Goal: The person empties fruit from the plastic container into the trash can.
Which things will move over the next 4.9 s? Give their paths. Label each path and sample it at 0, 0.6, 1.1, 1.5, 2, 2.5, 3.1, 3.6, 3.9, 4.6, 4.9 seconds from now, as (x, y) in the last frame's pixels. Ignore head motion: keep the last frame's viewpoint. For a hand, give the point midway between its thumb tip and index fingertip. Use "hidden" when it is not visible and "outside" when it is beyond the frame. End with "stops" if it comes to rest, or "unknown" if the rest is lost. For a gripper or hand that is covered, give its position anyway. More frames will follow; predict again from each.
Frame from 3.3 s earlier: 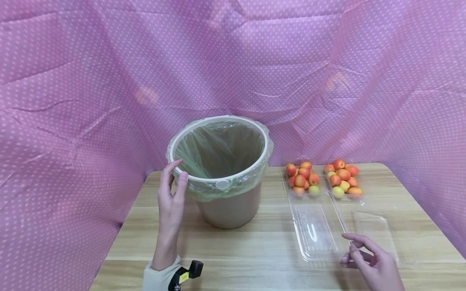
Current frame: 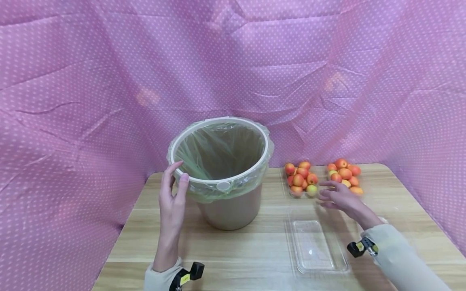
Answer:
clear plastic fruit container: (301, 181) (300, 177) (300, 172) (302, 169) (309, 165) (313, 164) (315, 158) (313, 148) (307, 139) (280, 125) (267, 121)
right hand: (316, 189) (312, 184) (314, 177) (318, 174) (326, 172) (332, 172) (337, 167) (339, 156) (336, 147) (308, 132) (294, 128)

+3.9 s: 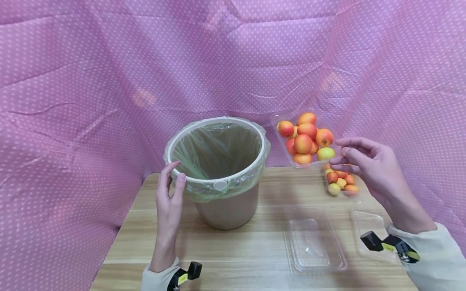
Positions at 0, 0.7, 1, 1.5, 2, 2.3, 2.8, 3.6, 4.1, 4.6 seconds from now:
clear plastic fruit container: (305, 140) (277, 127) (264, 122) (249, 121) (241, 123) (237, 125) (235, 124) (231, 125) (231, 125) (231, 121)
right hand: (334, 147) (306, 133) (292, 130) (274, 127) (265, 132) (262, 135) (258, 136) (255, 141) (255, 142) (259, 139)

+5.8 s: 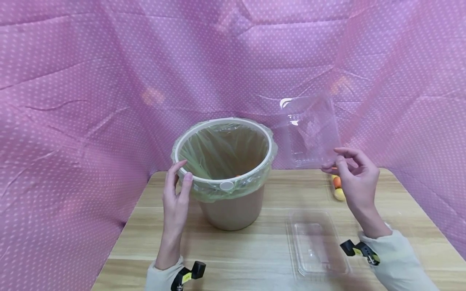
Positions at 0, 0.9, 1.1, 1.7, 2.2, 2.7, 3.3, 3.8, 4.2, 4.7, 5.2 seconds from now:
clear plastic fruit container: (309, 133) (306, 157) (304, 161) (302, 175) (299, 188) (298, 188) (298, 184) stops
right hand: (332, 154) (325, 172) (322, 175) (319, 183) (315, 189) (312, 193) (315, 195) (327, 189) (345, 179) (362, 180) (367, 188)

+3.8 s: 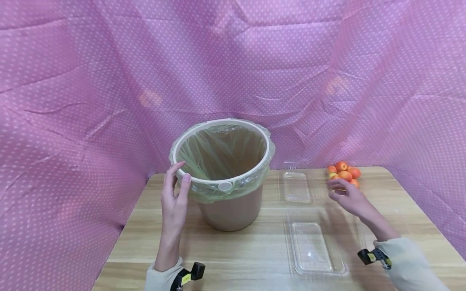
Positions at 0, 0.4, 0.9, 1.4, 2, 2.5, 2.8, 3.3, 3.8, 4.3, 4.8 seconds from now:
clear plastic fruit container: (345, 179) (345, 179) (345, 179) (345, 179) (352, 182) (352, 178) (355, 175) (361, 169) (363, 164) (362, 166) (362, 161)
right hand: (324, 188) (342, 178) (359, 179) (364, 186) (361, 192) (362, 188) (362, 185) (366, 179) (366, 173) (363, 169) (358, 161)

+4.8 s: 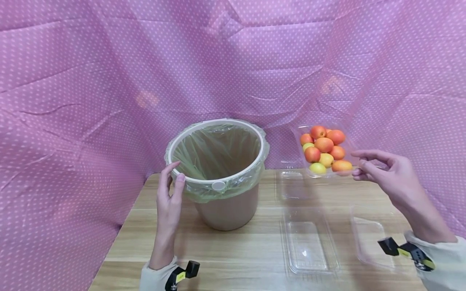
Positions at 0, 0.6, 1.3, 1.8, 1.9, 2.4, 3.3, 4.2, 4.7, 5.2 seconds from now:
clear plastic fruit container: (325, 151) (306, 137) (273, 121) (259, 119) (256, 119) (250, 119) (240, 119) (235, 119) (233, 116) (262, 117)
right hand: (350, 160) (333, 144) (297, 130) (281, 127) (279, 127) (272, 130) (261, 133) (259, 134) (258, 133) (286, 131)

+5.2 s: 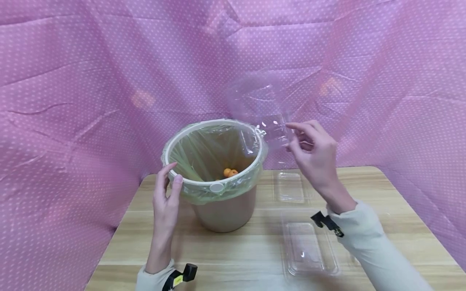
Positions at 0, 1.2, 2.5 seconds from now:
clear plastic fruit container: (261, 118) (332, 153) hidden
right hand: (285, 133) (351, 171) unknown

